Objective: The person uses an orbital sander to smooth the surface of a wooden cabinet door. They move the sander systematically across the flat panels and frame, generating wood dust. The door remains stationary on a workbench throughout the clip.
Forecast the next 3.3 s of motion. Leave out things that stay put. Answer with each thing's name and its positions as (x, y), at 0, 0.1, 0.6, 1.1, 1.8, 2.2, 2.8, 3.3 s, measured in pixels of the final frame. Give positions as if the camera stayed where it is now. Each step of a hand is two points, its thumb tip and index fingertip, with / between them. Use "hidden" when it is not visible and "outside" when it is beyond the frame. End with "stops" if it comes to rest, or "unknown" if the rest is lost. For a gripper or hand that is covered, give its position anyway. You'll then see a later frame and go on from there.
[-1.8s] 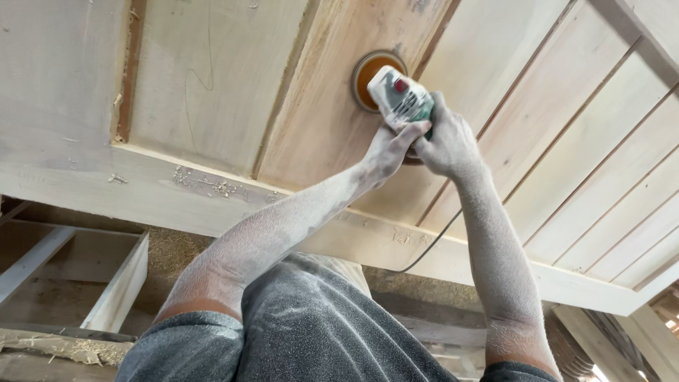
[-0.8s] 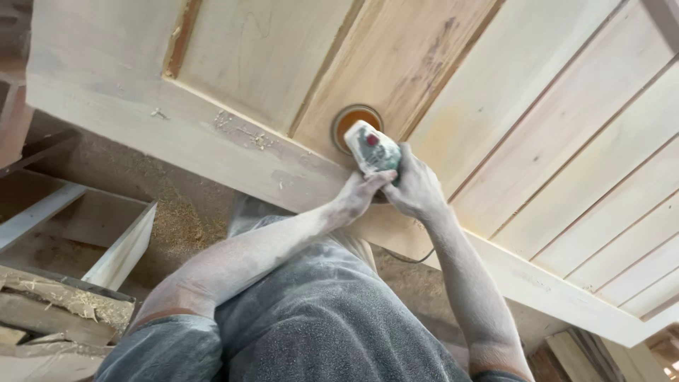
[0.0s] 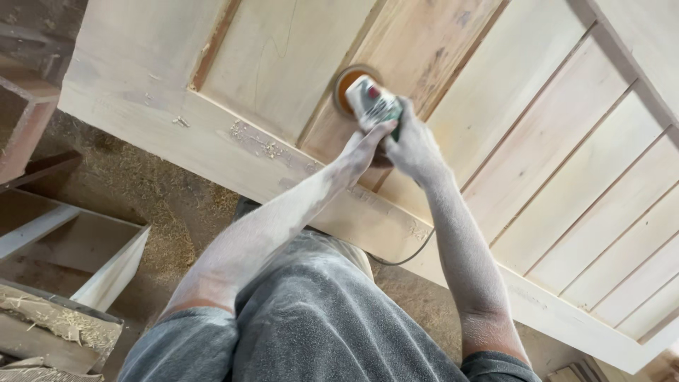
green and white corded sander with orange disc: (375, 106) (357, 124) (386, 29) outside (313, 108) (243, 102) (299, 138) (239, 100)
left hand: (388, 123)/(393, 128) (374, 139)/(380, 139) (398, 50)/(403, 69) (184, 38)/(171, 21) outside outside/(104, 8) outside/(102, 9) outside/(105, 12)
right hand: (387, 136)/(396, 100) (374, 155)/(380, 108) (386, 69)/(416, 33) outside (301, 138)/(332, 115) (234, 132)/(264, 106) (278, 157)/(309, 139) (227, 128)/(258, 104)

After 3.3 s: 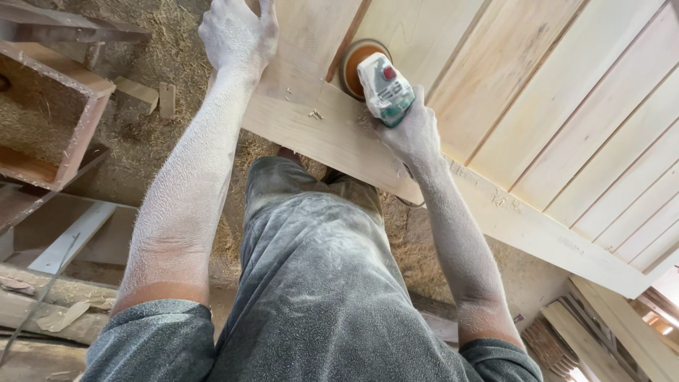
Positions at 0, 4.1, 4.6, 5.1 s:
green and white corded sander with orange disc: (386, 91) (418, 111) (422, 113) (383, 78)
right hand: (375, 120)/(403, 95) (413, 139)/(436, 115) (412, 139)/(437, 118) (388, 115)/(406, 80)

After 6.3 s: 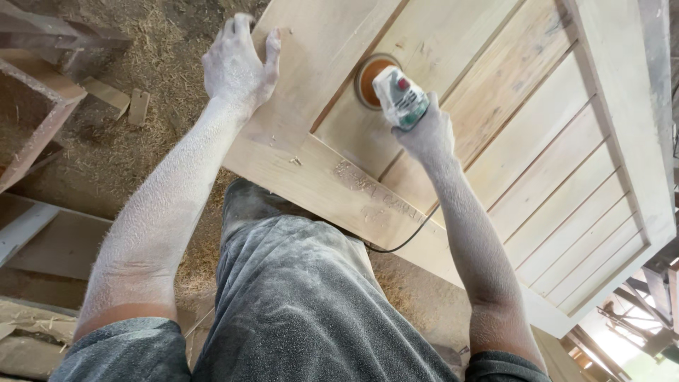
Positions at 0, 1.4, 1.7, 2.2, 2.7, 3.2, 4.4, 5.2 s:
green and white corded sander with orange disc: (401, 99) (432, 120) (400, 90) (422, 123) (432, 115) (398, 108) outside (448, 11)
left hand: (274, 37)/(248, 29) outside outside outside outside outside outside (450, 3)/(409, 5)
right hand: (397, 131)/(420, 104) (409, 115)/(438, 107) (377, 97)/(403, 110) (395, 112)/(406, 146) (413, 105)/(420, 143) (384, 91)/(386, 132) outside outside/(440, 28)

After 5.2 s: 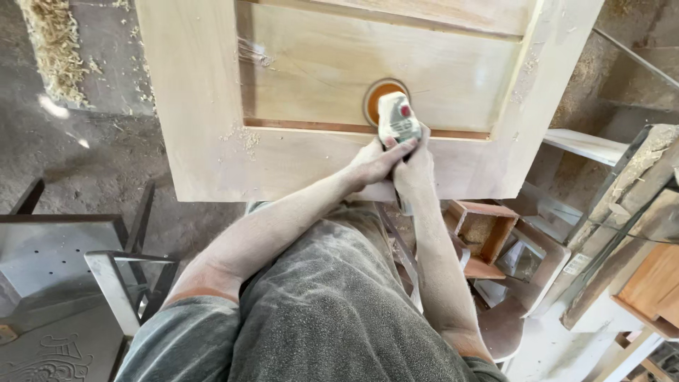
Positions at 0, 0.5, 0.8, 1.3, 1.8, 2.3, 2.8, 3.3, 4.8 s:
green and white corded sander with orange disc: (398, 121) (332, 117) (400, 120) (458, 128) (457, 119) (347, 85) (441, 87) (435, 100) (495, 108)
left hand: (413, 141)/(398, 139) (347, 137)/(356, 142) (412, 143)/(410, 149) (473, 149)/(460, 150) (471, 140)/(462, 139) (362, 103)/(375, 110) (455, 109)/(449, 116) (449, 123)/(442, 131) (512, 130)/(488, 144)
right hand: (390, 138)/(412, 120) (327, 144)/(355, 110) (397, 147)/(419, 117) (457, 151)/(473, 129) (451, 143)/(468, 123) (354, 119)/(376, 76) (434, 111)/(454, 94) (430, 126)/(444, 113) (487, 126)/(502, 116)

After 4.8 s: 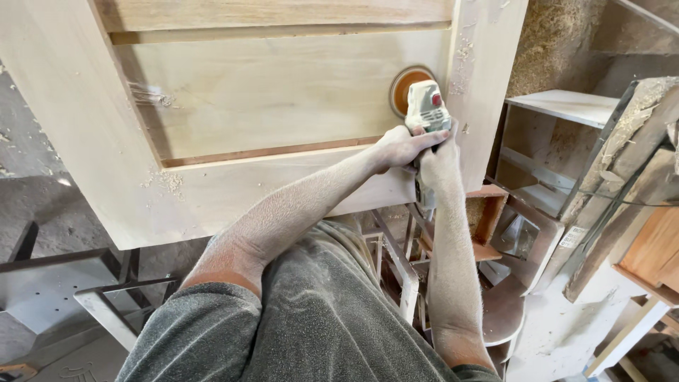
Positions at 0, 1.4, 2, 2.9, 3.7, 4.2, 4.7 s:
green and white corded sander with orange disc: (428, 110) (430, 119) (261, 117) (144, 114) (162, 126) (166, 131) (154, 117)
left hand: (444, 135)/(431, 148) (444, 140)/(426, 156) (277, 139)/(294, 148) (141, 139)/(175, 148) (164, 152)/(186, 151) (174, 147)/(198, 150) (156, 137)/(184, 131)
right hand: (421, 131)/(439, 117) (421, 141)/(439, 131) (266, 145)/(276, 108) (126, 132)/(170, 112) (153, 164)/(190, 134) (146, 169)/(193, 144) (147, 147)/(190, 118)

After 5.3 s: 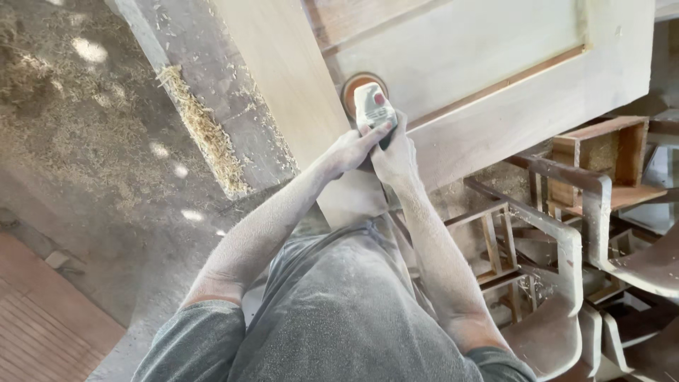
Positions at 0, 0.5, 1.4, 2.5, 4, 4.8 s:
green and white corded sander with orange disc: (375, 110) (366, 81) (369, 89) (366, 86) (388, 129) (380, 126)
left hand: (384, 123)/(379, 139) (375, 95)/(371, 114) (377, 103)/(377, 113) (375, 98)/(374, 115) (398, 146)/(394, 153) (392, 145)/(390, 150)
right hand: (363, 128)/(390, 107) (355, 101)/(385, 81) (362, 112)/(390, 89) (355, 105)/(385, 85) (378, 148)/(404, 125) (372, 146)/(398, 124)

